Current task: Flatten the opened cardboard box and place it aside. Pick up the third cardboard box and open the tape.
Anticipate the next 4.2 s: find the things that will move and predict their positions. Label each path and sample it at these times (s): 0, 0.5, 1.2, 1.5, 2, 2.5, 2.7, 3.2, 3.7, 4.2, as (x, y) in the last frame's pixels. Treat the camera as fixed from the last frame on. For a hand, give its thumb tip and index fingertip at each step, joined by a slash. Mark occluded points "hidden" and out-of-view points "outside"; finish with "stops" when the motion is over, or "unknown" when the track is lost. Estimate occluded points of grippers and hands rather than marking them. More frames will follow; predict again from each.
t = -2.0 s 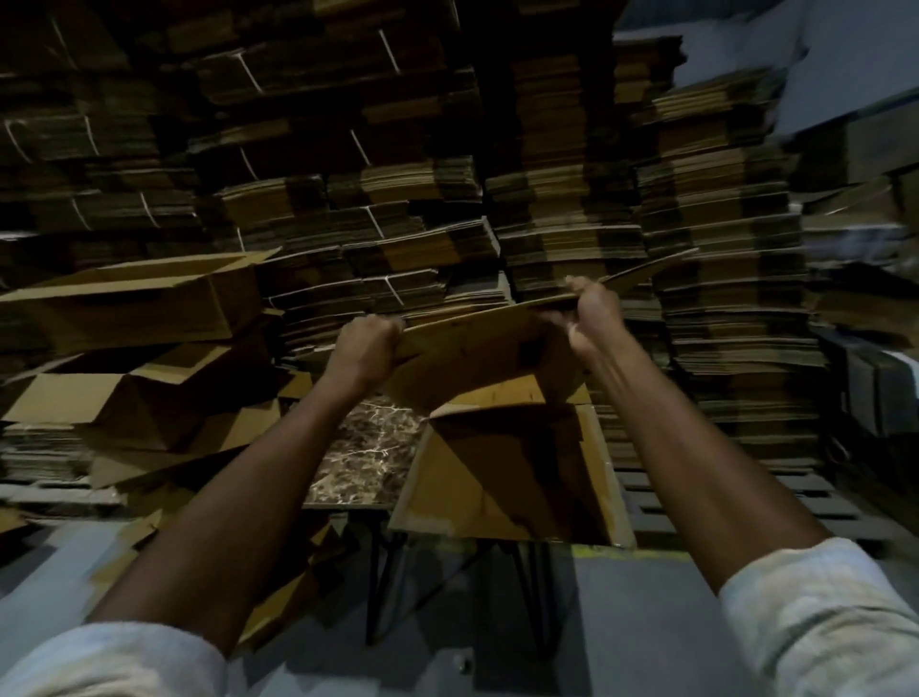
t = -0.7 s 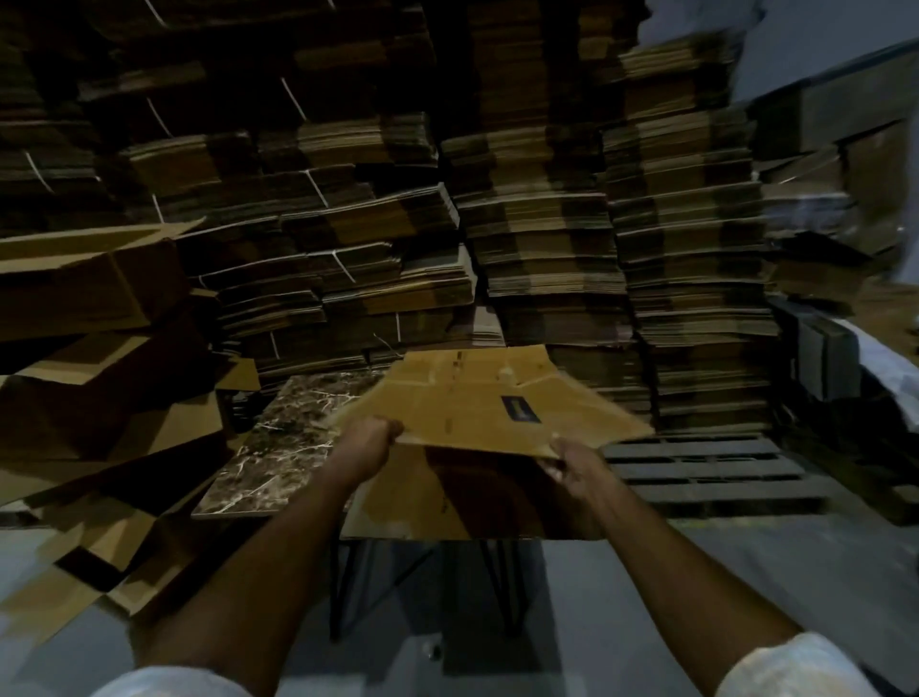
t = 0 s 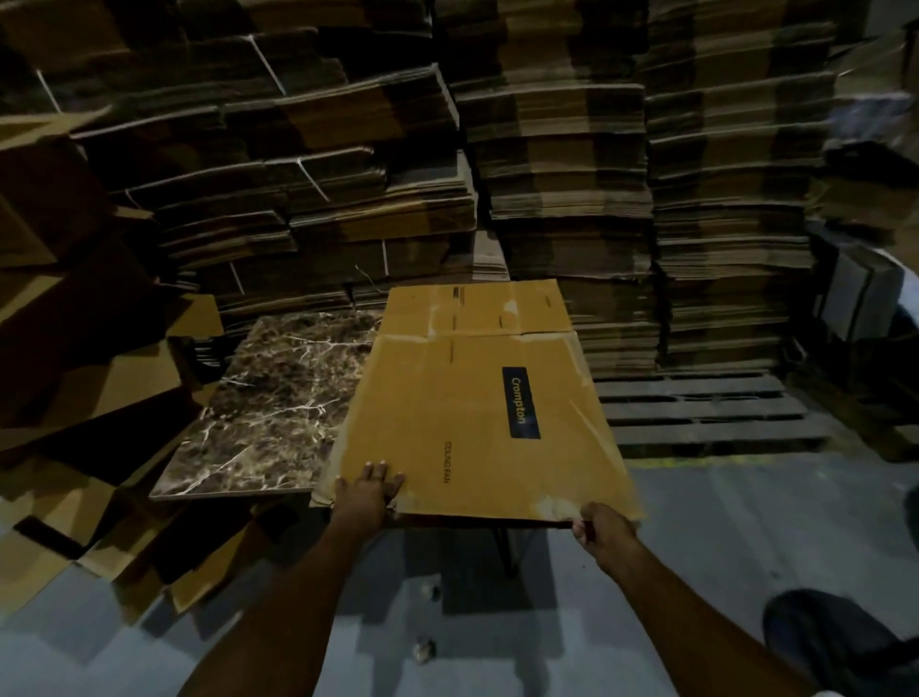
flattened Crompton cardboard box: (477, 402) (472, 406) (543, 423) stops
long taped cardboard box: (43, 187) (43, 187) (43, 187) (43, 187) outside outside outside outside (23, 103) (359, 319)
left hand: (395, 515)/(399, 471) (398, 533)/(400, 489) (212, 453)/(209, 451) (17, 281)/(12, 267) outside outside outside outside (119, 185)/(121, 129) (377, 365)/(365, 320)
right hand: (585, 521)/(583, 518) (578, 518)/(580, 550) (305, 418)/(320, 432) (84, 277)/(98, 272) outside outside outside outside (150, 180)/(159, 184) (429, 394)/(410, 400)

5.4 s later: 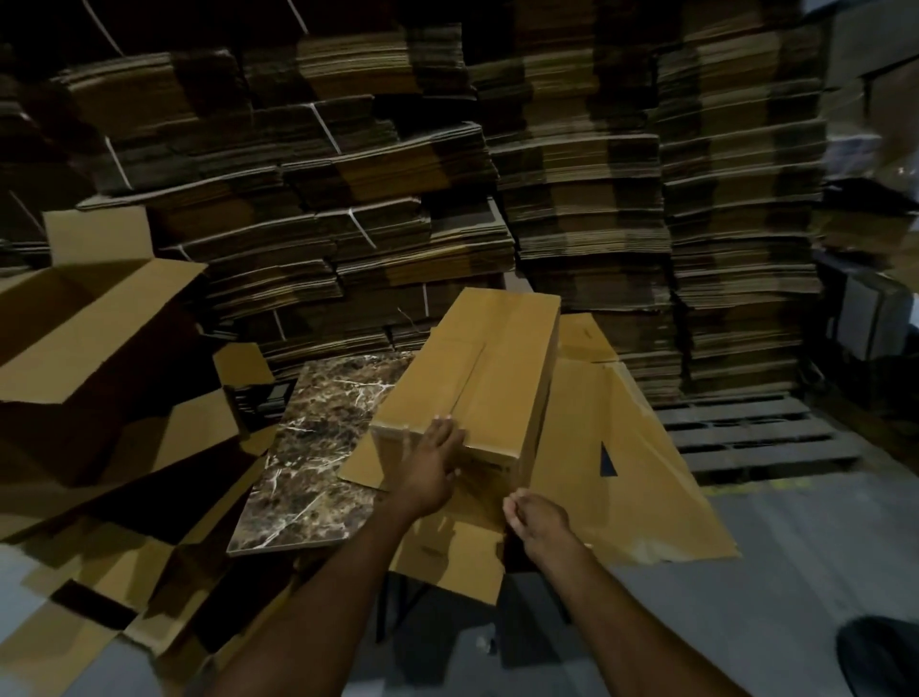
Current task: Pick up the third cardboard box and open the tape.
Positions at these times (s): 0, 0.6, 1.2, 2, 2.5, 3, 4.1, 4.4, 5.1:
long taped cardboard box: (474, 395) (494, 385) (491, 387) (484, 391) (480, 385) (484, 383) (513, 401) (515, 401) (520, 405)
crumpled piece of clear tape: (409, 435) (409, 435) (409, 435) (409, 435) (409, 435) (481, 401) (470, 454) (484, 465) hidden
left hand: (456, 468)/(460, 425) (463, 493)/(490, 436) (468, 494)/(490, 437) (461, 487)/(491, 435) (485, 479)/(494, 434) (451, 428)/(473, 438) (394, 485)/(418, 496) (408, 475)/(418, 471) (491, 468)/(492, 461)
right hand: (512, 500)/(509, 497) (514, 490)/(510, 488) (502, 487)/(491, 487) (509, 490)/(507, 490) (514, 472)/(502, 477) (488, 476)/(491, 440) (563, 453)/(573, 426) (567, 464)/(573, 427) (556, 475)/(559, 470)

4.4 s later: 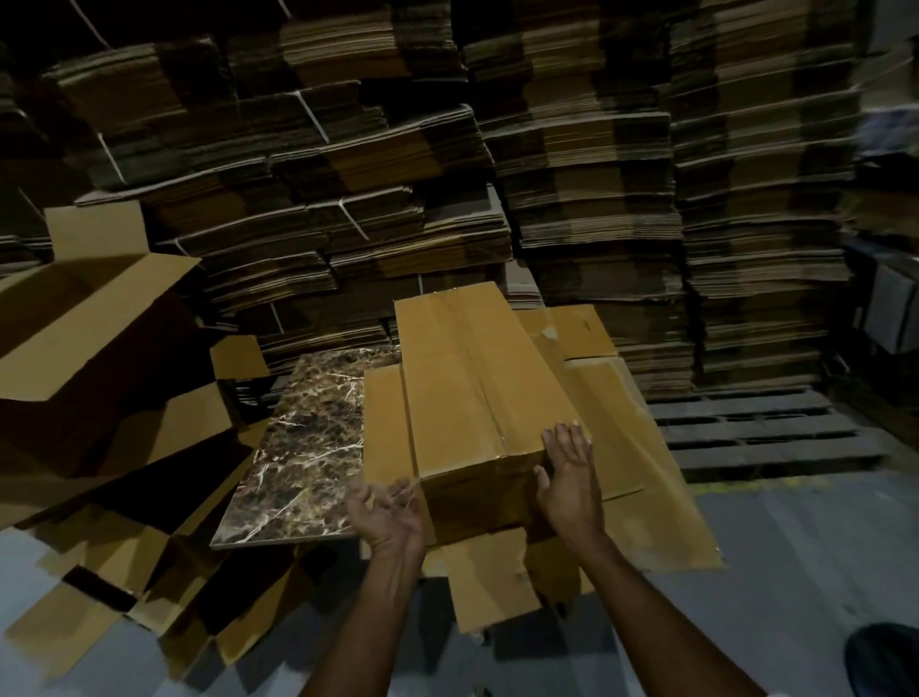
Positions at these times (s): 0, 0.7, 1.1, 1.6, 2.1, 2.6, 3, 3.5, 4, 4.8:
long taped cardboard box: (481, 405) (482, 410) (483, 407) (483, 407) (479, 405) (480, 418) (475, 428) (472, 421) stops
long strip of clear tape: hidden hidden hidden hidden hidden hidden hidden (479, 458) (478, 459) (507, 411)
left hand: (371, 480)/(385, 475) (455, 475)/(457, 467) (475, 479)/(476, 454) (478, 476)/(478, 460) (485, 475)/(482, 456) (462, 498)/(465, 479) (441, 513)/(457, 478) (481, 508)/(472, 487) (487, 571)/(503, 499) (498, 568)/(502, 511)
right hand: (540, 469)/(548, 431) (527, 481)/(532, 475) (522, 471)/(521, 473) unknown

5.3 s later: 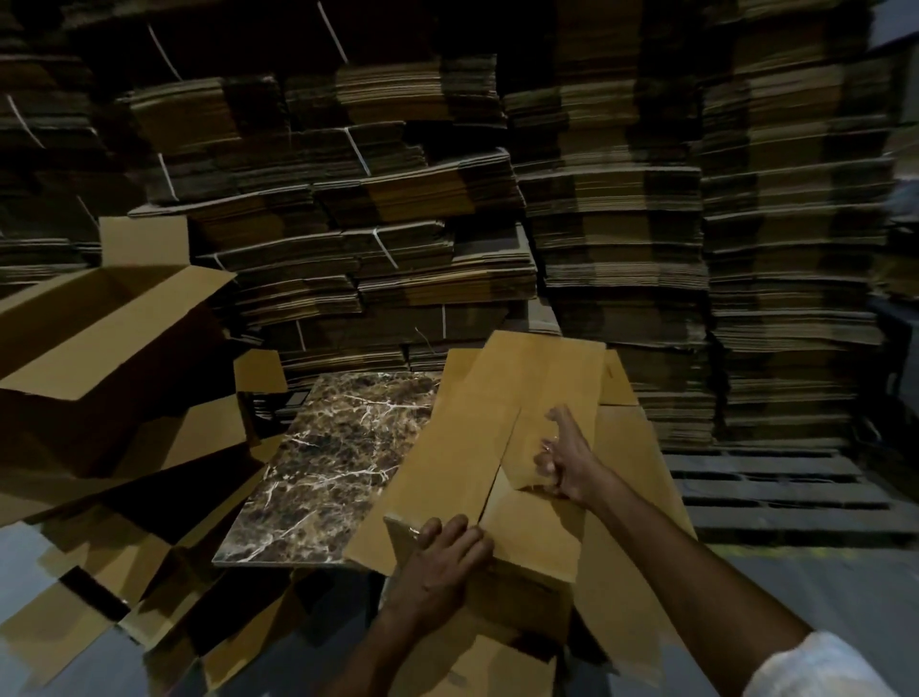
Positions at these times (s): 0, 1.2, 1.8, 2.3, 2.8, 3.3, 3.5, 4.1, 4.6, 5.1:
long taped cardboard box: (503, 467) (541, 467) (534, 469) (511, 498) (513, 503) (509, 499) (501, 496) (469, 471) (484, 473) (470, 467)
crumpled piece of clear tape: hidden hidden (462, 511) (451, 501) (468, 512) (536, 548) (525, 542) (469, 496) (555, 534) (510, 554)
long strip of clear tape: (543, 467) (495, 472) (501, 453) (512, 463) (606, 473) (555, 468) (545, 465) (660, 434) (615, 475) (597, 491)
left hand: (459, 615)/(487, 565) (489, 498)/(458, 460) (474, 554)/(460, 459) (461, 557)/(457, 451) (494, 564)/(480, 464) (561, 604)/(547, 482) (552, 591)/(532, 477) (495, 540)/(480, 453) (592, 579)/(561, 481) (530, 573)/(531, 496)
right hand: (546, 412)/(536, 436) (490, 464)/(498, 479) (511, 426)/(496, 450) (513, 427)/(522, 441) (636, 401)/(641, 433) (558, 485)/(573, 477) (554, 471)/(556, 479) (685, 425)/(673, 452) (592, 476)/(599, 483) (581, 494)/(570, 504)

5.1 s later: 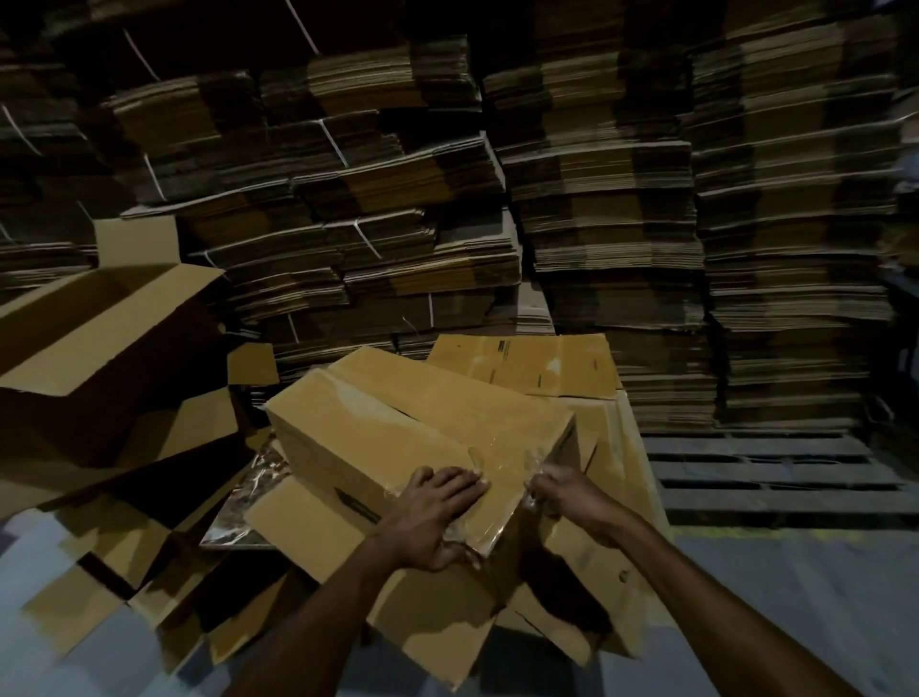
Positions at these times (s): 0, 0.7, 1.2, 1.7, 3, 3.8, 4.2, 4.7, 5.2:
long taped cardboard box: (424, 453) (433, 451) (444, 450) (452, 451) (445, 449) stops
crumpled piece of clear tape: (459, 536) (459, 544) (483, 537) (551, 544) (464, 535) (464, 539) (469, 544) stops
long strip of clear tape: (538, 474) (568, 462) (613, 472) (601, 489) (573, 488) stops
left hand: (477, 554)/(484, 481) (481, 533)/(479, 498) (491, 538)/(488, 507) (570, 535)/(549, 520) (478, 513)/(476, 508) (462, 532)/(469, 523) (476, 525)/(477, 523) (484, 521)/(480, 519) (478, 529)/(479, 520)
right hand: (530, 477)/(521, 487) (589, 483)/(594, 464) (657, 464)/(665, 449) (608, 504)/(638, 489) (536, 542)/(522, 536) (494, 539)/(484, 524) (530, 558)/(518, 558) (541, 562)/(515, 550) (545, 596)/(515, 555)

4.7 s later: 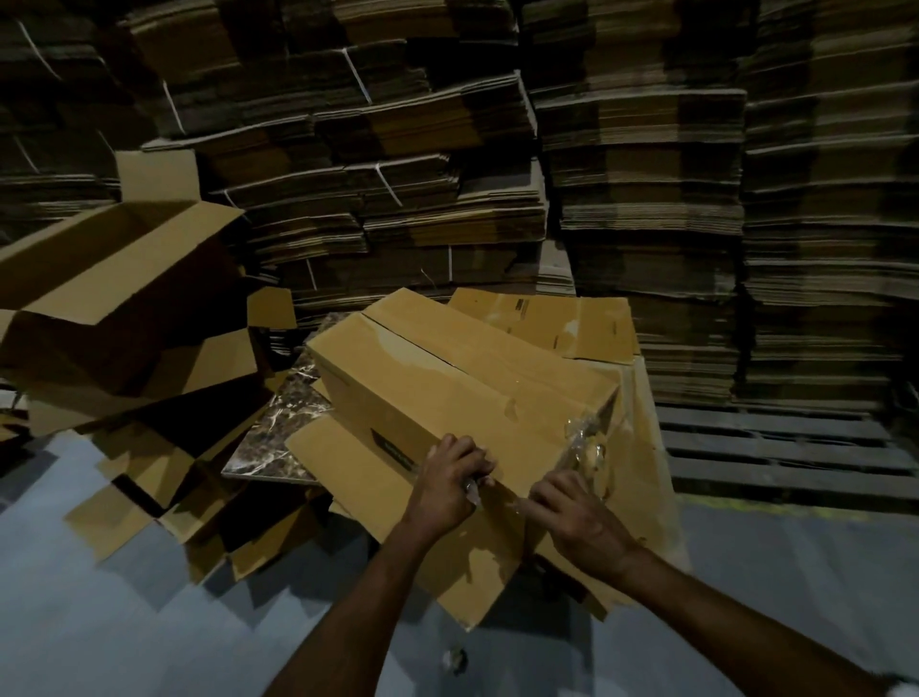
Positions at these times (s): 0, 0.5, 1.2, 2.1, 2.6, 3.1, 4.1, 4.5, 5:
long taped cardboard box: (459, 400) (453, 399) (453, 397) (403, 395) stops
crumpled piece of clear tape: (474, 490) (472, 493) (484, 491) (368, 494) (439, 473) (442, 461) hidden hidden hidden
long strip of clear tape: (586, 446) (586, 446) (584, 450) (565, 422) (519, 425) (550, 460) (480, 485) (480, 581) (402, 638)
left hand: (490, 468)/(487, 467) (484, 476)/(486, 468) (497, 485)/(486, 475) (379, 492)/(366, 471) (448, 469)/(446, 441) (438, 469)/(443, 433) (428, 445)/(490, 452) (439, 554)/(448, 546) (386, 621)/(391, 560)
right hand: (543, 510)/(519, 497) (545, 542)/(518, 502) (602, 449)/(594, 458) (592, 398)/(578, 401) (511, 421)/(516, 423) (550, 455)/(564, 452) (481, 496)/(478, 506) (524, 517)/(478, 519) (444, 552)/(442, 532)

